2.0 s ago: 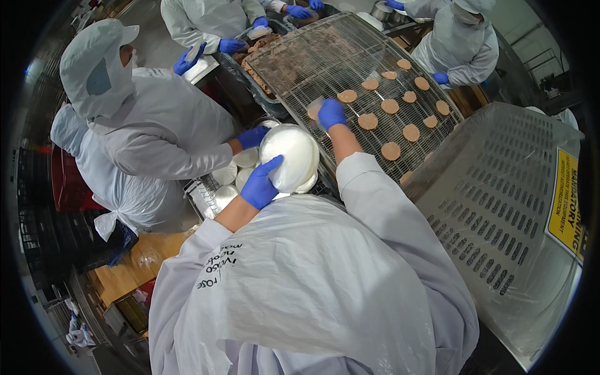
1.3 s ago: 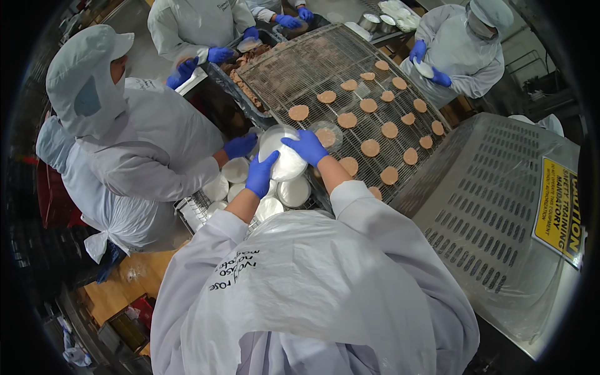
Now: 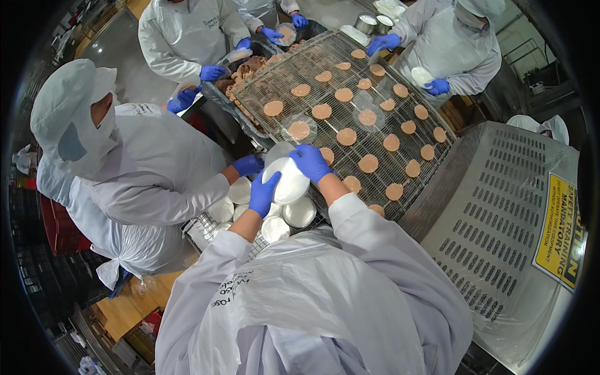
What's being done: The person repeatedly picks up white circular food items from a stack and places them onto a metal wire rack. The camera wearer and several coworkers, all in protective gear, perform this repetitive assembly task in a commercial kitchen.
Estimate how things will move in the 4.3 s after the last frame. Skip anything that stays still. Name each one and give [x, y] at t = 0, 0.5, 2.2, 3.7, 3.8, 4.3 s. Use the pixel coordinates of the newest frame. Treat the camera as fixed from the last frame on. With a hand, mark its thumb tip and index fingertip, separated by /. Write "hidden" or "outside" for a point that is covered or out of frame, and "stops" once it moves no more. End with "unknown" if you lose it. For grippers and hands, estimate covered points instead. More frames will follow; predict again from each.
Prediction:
stack of white round plastic sheets: [287, 180] [293, 190] [291, 233] [284, 211] [283, 210] [278, 211]
translucent round plastic sheet: hidden hidden hidden [388, 150] [385, 149] [366, 142]
left hand: [280, 175]/[277, 169] [284, 184]/[283, 178] [283, 235]/[290, 226] [277, 214]/[275, 209] [276, 213]/[274, 208] [269, 213]/[267, 208]
right hand: [290, 157]/[295, 153] [306, 162]/[307, 157] [371, 151]/[371, 145] [381, 159]/[378, 156] [387, 157]/[385, 153] [297, 198]/[302, 196]

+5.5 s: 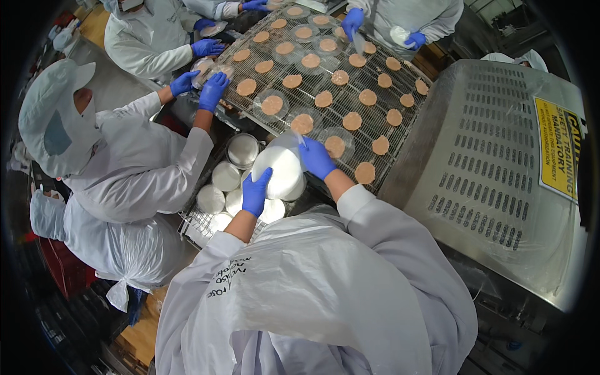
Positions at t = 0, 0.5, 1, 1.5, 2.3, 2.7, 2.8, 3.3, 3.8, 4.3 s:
stack of white round plastic sheets: [278, 171] [257, 173] [263, 164] [259, 172] [247, 178] [237, 172] [235, 171] [245, 160] [256, 180] [249, 146]
left hand: [270, 170]/[267, 166] [248, 174]/[247, 172] [255, 164]/[253, 162] [251, 170]/[249, 168] [240, 177]/[239, 175] [228, 173]/[228, 172] [227, 170]/[228, 169] [235, 160]/[234, 157] [245, 180]/[243, 178] [237, 142]/[235, 141]
right hand: [297, 147]/[299, 142] [358, 69]/[357, 65] [344, 95]/[348, 86] [368, 91]/[366, 92] [359, 84]/[359, 78] [345, 80]/[348, 74] [338, 78]/[340, 71] [282, 115]/[288, 100] [340, 83]/[340, 79] [259, 117]/[260, 115]

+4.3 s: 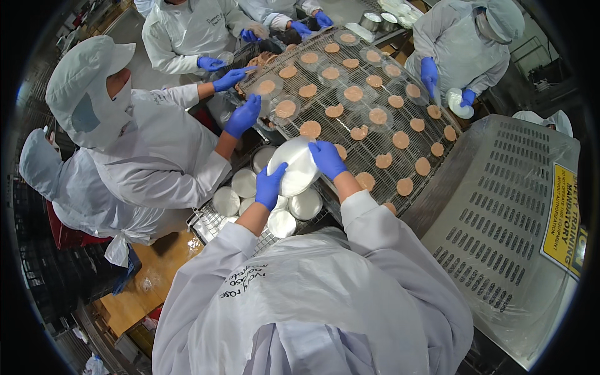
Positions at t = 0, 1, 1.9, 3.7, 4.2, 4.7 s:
stack of white round plastic sheets: [293, 169] [293, 170] [275, 194] hidden [293, 177] [288, 181]
left hand: [285, 164]/[281, 161] [284, 173]/[282, 168] [266, 197]/[264, 193] unknown
right hand: [308, 145]/[307, 143] [315, 158]/[315, 154] [324, 148]/[325, 140] [313, 154]/[314, 152] [366, 145]/[367, 134] [355, 145]/[356, 146]

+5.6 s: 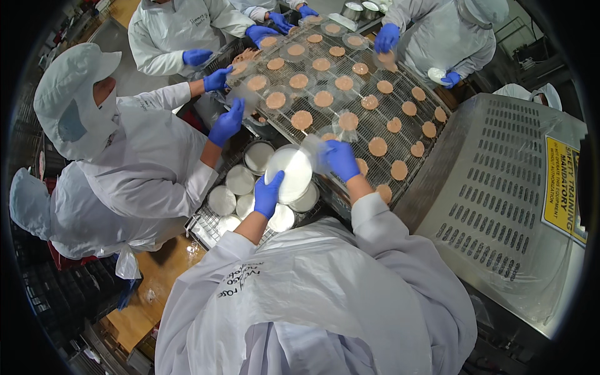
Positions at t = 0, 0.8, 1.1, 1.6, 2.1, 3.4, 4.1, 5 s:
stack of white round plastic sheets: [289, 174] [282, 155] [274, 151] [294, 140] [283, 159] [289, 142] [288, 140] [273, 142]
left hand: [281, 174]/[280, 171] [274, 155]/[272, 153] [267, 151]/[266, 152] [286, 139]/[284, 138] [276, 158]/[274, 157] [282, 136]/[279, 136] [278, 136]/[274, 135] [273, 136]/[270, 137]
right hand: [326, 149]/[325, 147] [319, 100]/[325, 93] [325, 100]/[332, 93] [310, 125]/[309, 120] [347, 115]/[347, 113] [335, 89]/[333, 94] [348, 99]/[344, 89] [318, 107]/[318, 101]

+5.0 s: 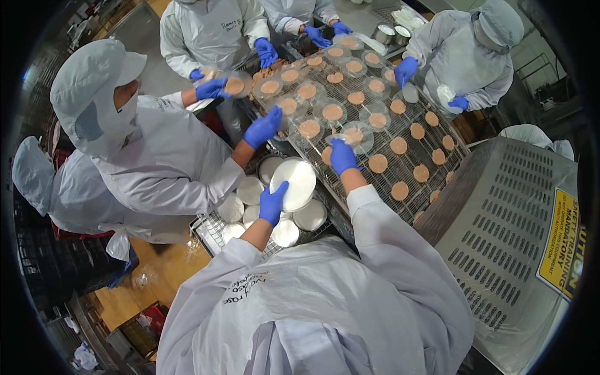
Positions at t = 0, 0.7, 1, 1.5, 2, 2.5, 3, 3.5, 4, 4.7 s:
stack of white round plastic sheets: [293, 184] [293, 181] [304, 178] [317, 170] [329, 165] [327, 169] [317, 182] [310, 192] [322, 176] [315, 187]
left hand: [294, 179]/[291, 176] [287, 182]/[285, 180] [297, 176]/[292, 175] [312, 171]/[306, 169] [324, 164]/[318, 160] [320, 169]/[315, 165] [309, 182]/[305, 179] [304, 192]/[300, 186] [316, 181]/[311, 174] [307, 188]/[303, 181]
right hand: [345, 150]/[346, 143] [369, 142]/[370, 132] [351, 113]/[351, 103] [382, 111]/[383, 105] [398, 131]/[402, 125] [386, 135]/[385, 137] [403, 138]/[402, 135] [446, 144]/[448, 135] [340, 164]/[341, 160] [368, 146]/[363, 147]

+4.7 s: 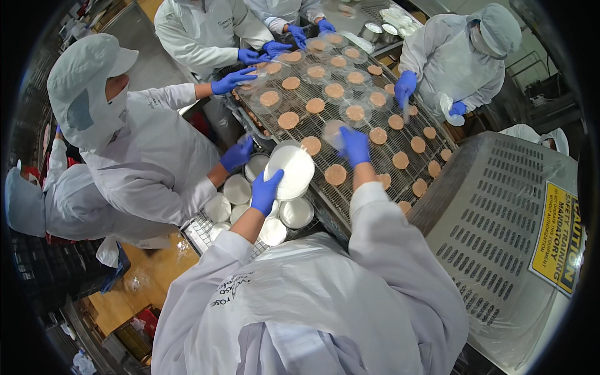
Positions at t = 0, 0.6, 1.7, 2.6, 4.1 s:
stack of white round plastic sheets: [290, 172] [293, 174] [282, 166] [289, 183] [286, 193]
left hand: [282, 172]/[279, 167] [285, 173]/[282, 171] [276, 171]/[273, 167] [281, 183]/[278, 179] [279, 193]/[277, 189]
right hand: [340, 131]/[337, 133] [393, 145]/[395, 138] [290, 152]/[297, 149] [342, 157]/[348, 143] [339, 156]/[340, 147]

